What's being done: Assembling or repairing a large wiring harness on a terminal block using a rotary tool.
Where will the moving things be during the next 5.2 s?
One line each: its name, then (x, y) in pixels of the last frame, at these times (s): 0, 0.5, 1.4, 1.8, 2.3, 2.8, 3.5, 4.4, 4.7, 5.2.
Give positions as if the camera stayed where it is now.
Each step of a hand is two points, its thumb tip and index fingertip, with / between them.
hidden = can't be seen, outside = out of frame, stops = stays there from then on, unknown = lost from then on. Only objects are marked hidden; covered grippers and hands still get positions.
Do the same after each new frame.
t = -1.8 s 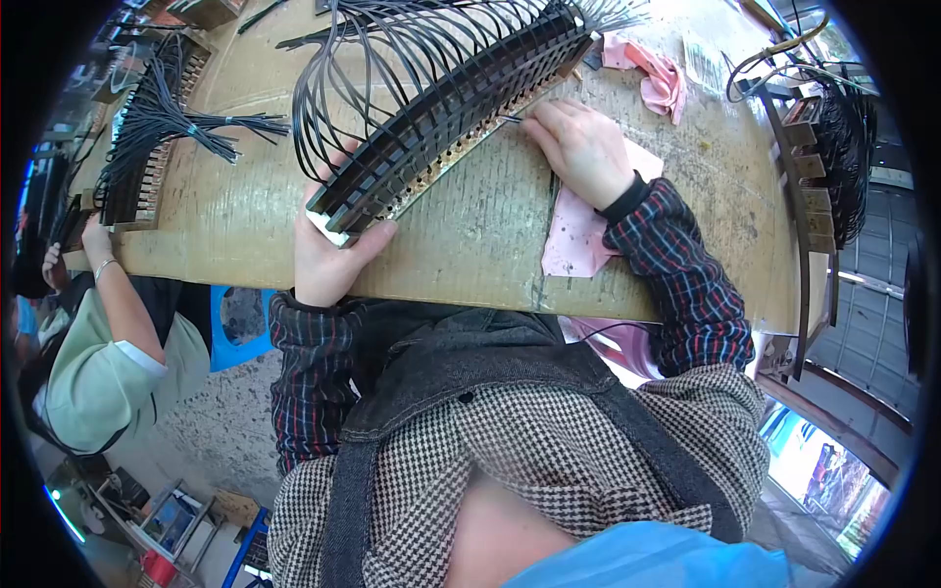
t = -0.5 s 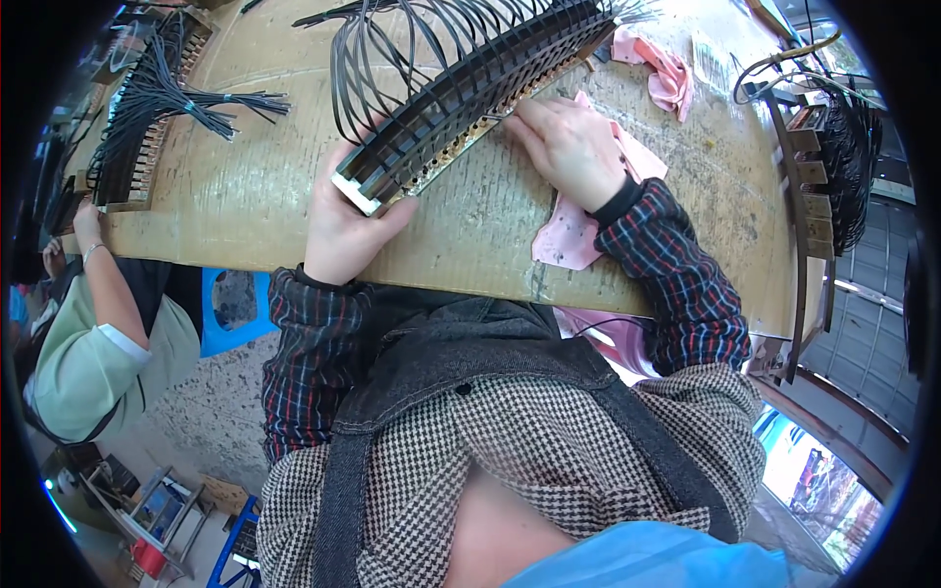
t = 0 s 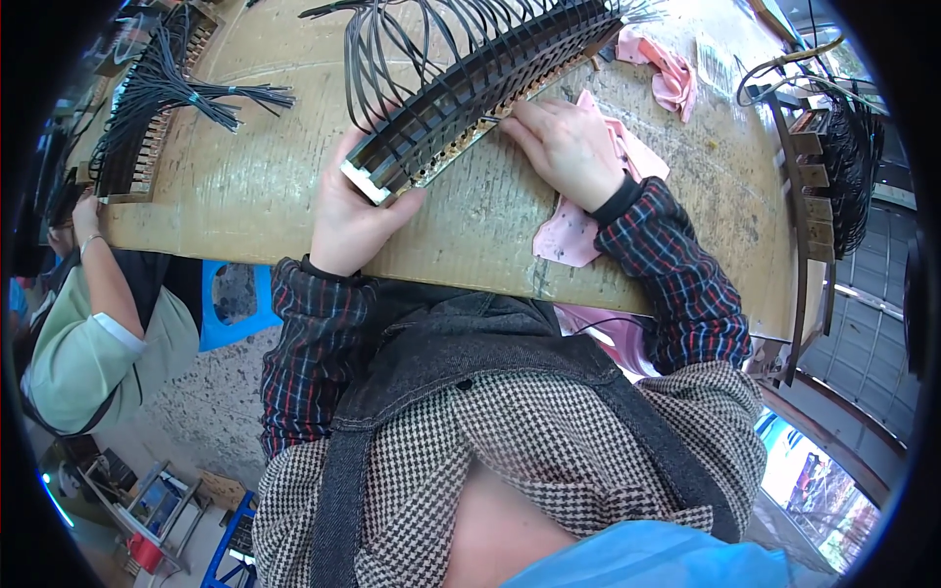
long terminal block with black wires: (466, 85) (463, 88) (477, 80) (485, 96) (475, 96) (471, 112) (470, 111) (474, 110) stops
black tweezers: (500, 119) (500, 136) (551, 150) (601, 148) stops
gray-green corded rotary tool: hidden hidden hidden hidden (702, 80) (663, 82) stops
left hand: (423, 192)/(394, 117) (425, 188)/(389, 102) (422, 199)/(383, 110) (430, 244)/(389, 139) (313, 12)/outside (313, 31)/(352, 5) (313, 31)/(344, 12) unknown
right hand: (513, 127)/(527, 124) (508, 142)/(523, 138) (567, 154)/(577, 144) unknown

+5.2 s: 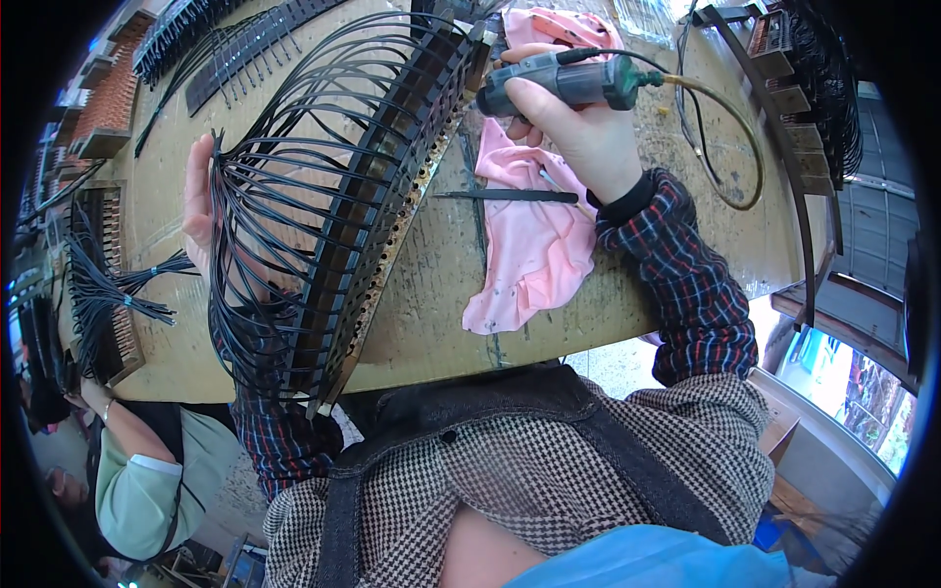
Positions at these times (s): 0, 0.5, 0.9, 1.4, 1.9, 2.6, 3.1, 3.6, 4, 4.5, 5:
gray-green corded rotary tool: (559, 85) (561, 84) (565, 87) (555, 94) (555, 93) (552, 99) (550, 102) (539, 115) (541, 112) (539, 122) (537, 122)

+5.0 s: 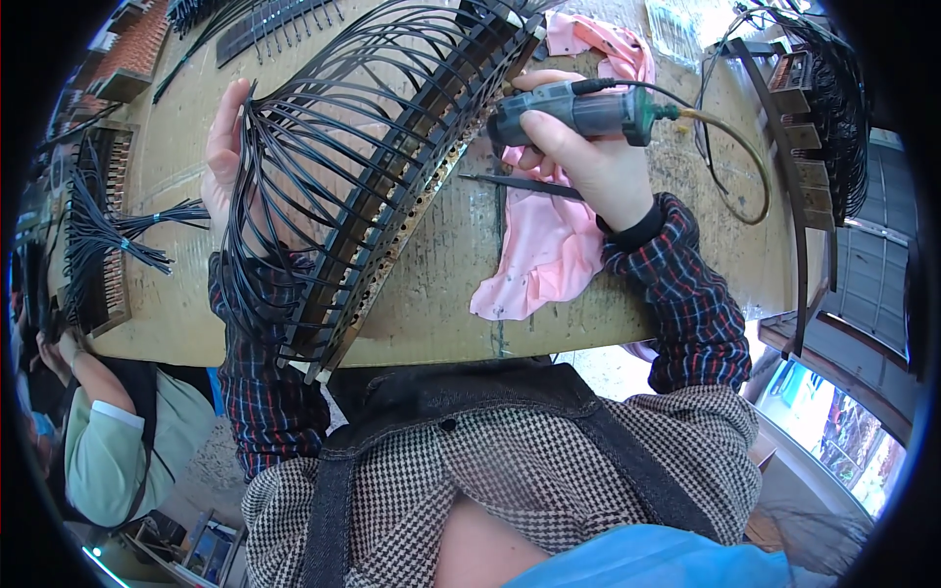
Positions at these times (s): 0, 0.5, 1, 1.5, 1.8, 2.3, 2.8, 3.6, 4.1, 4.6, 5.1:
long terminal block with black wires: (384, 168) (384, 168) (385, 167) (385, 168) (385, 168) (368, 183) (383, 166) (380, 167) (381, 167) (379, 166) (372, 169)
gray-green corded rotary tool: (570, 116) (572, 121) (562, 125) (569, 124) (557, 136) (546, 143) (557, 132) (544, 146) (547, 146) (546, 145) (538, 156)
left hand: (213, 150)/(250, 87) (213, 151)/(253, 88) (215, 147)/(254, 86) (216, 148)/(253, 85) (214, 149)/(250, 85) (191, 173)/(231, 99) (216, 145)/(254, 84) stops
right hand: (525, 122)/(518, 91) (524, 133)/(518, 96) (515, 140)/(507, 102) (520, 141)/(512, 102) (506, 154)/(499, 114) (496, 161)/(484, 119) (513, 146)/(499, 104) (491, 166)/(486, 127) (495, 164)/(489, 126) (495, 164)/(489, 124) (495, 175)/(478, 124)

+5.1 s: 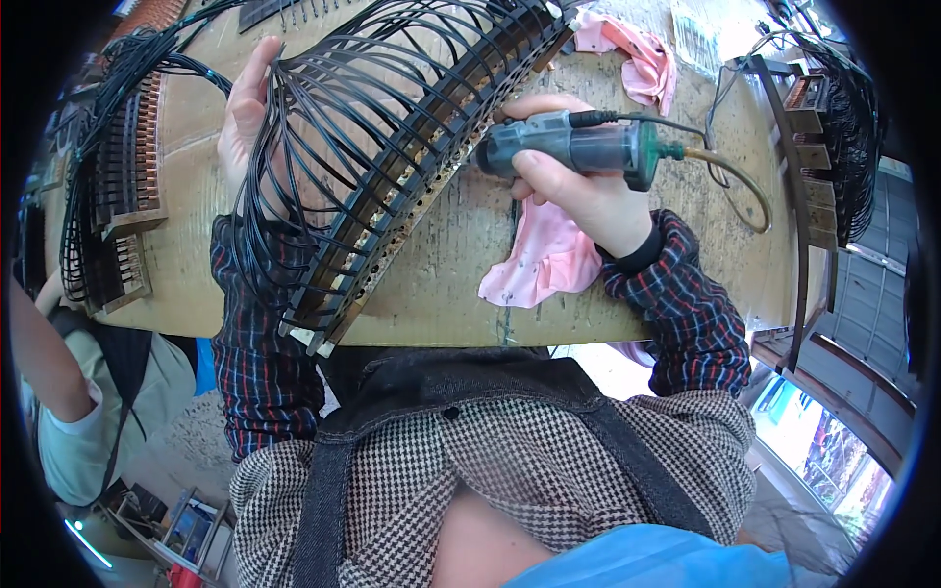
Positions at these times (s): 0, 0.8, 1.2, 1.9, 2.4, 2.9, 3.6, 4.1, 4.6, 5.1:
long terminal block with black wires: (397, 144) (396, 170) (413, 134) (416, 136) stops
gray-green corded rotary tool: (568, 147) (577, 145) (592, 128) (586, 128) (581, 137) (577, 136) (571, 145) (568, 154) (563, 158) (552, 169)
left hand: (239, 99)/(286, 48) (267, 371)/(244, 228) (400, 261)/(320, 192) (401, 264)/(321, 191) (404, 270)/(318, 189) (407, 269)/(320, 189) (408, 271)/(323, 190) (410, 269)/(322, 191) (411, 270)/(323, 188) (404, 263)/(321, 182)
right hand: (524, 161)/(512, 110) (531, 155)/(523, 109) (552, 127)/(541, 89) (545, 125)/(534, 88) (534, 142)/(529, 102) (531, 143)/(522, 100) (519, 156)/(514, 119) (517, 168)/(509, 123) (514, 172)/(508, 127) (503, 186)/(493, 138)

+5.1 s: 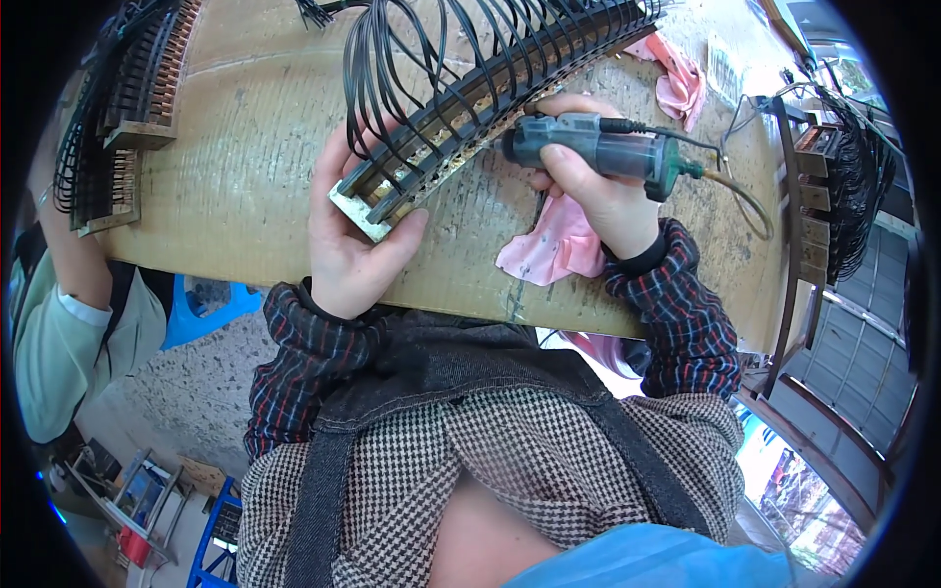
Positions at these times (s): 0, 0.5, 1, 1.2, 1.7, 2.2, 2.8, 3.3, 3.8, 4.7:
long terminal block with black wires: (468, 100) (474, 92) (493, 86) (495, 87) hidden hidden (506, 82) (509, 81) (513, 84) (524, 76)
gray-green corded rotary tool: (591, 150) (603, 151) (604, 141) (605, 142) (607, 152) (598, 153) (594, 162) (590, 171) (590, 171) (599, 175)
left hand: (423, 220)/(357, 118) (401, 232)/(356, 155) (427, 216)/(381, 139) (427, 216)/(381, 139) unknown
right hand: (543, 156)/(538, 112) (563, 148)/(554, 102) (559, 142)/(556, 102) (556, 143)/(554, 102) (558, 153)/(551, 105) (547, 160)/(546, 117) (546, 166)/(538, 114) (534, 179)/(533, 133) (537, 182)/(533, 137) (547, 200)/(540, 143)

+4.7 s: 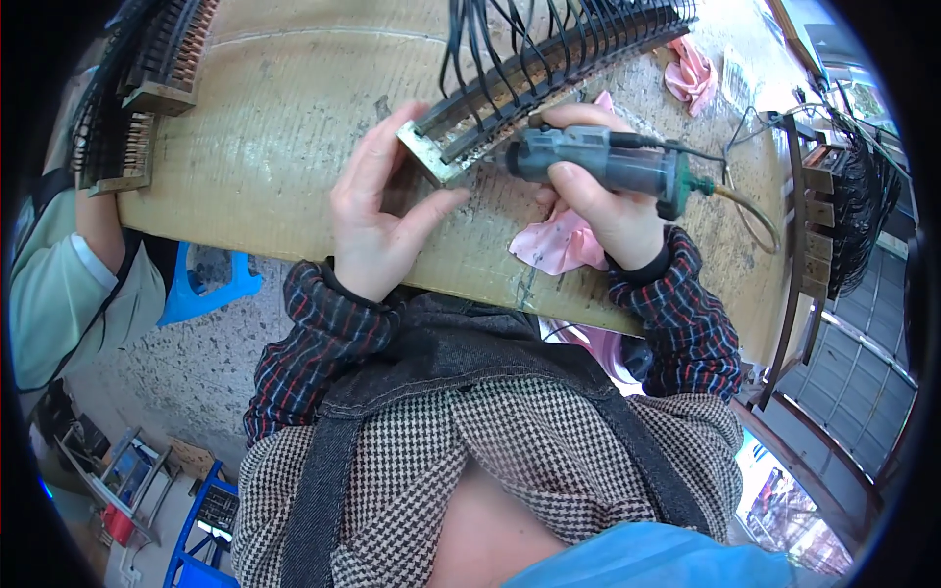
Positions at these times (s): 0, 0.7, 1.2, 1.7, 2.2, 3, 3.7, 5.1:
long terminal block with black wires: (532, 71) (423, 66) (272, 114) (436, 100) (412, 87) (374, 87) (374, 120) (380, 140)
gray-green corded rotary tool: (598, 163) (740, 127) (752, 105) (763, 118) (745, 106) (739, 115) (655, 69) (647, 76)
left hand: (454, 194)/(419, 116) (205, 103)/(261, 67) unknown
right hand: (549, 182)/(545, 130) (744, 115)/(725, 73) (752, 91)/(731, 57) (750, 98)/(739, 70) (735, 86)/(718, 63) (725, 94)/(712, 72) (636, 51)/(618, 34) (624, 56)/(611, 39)

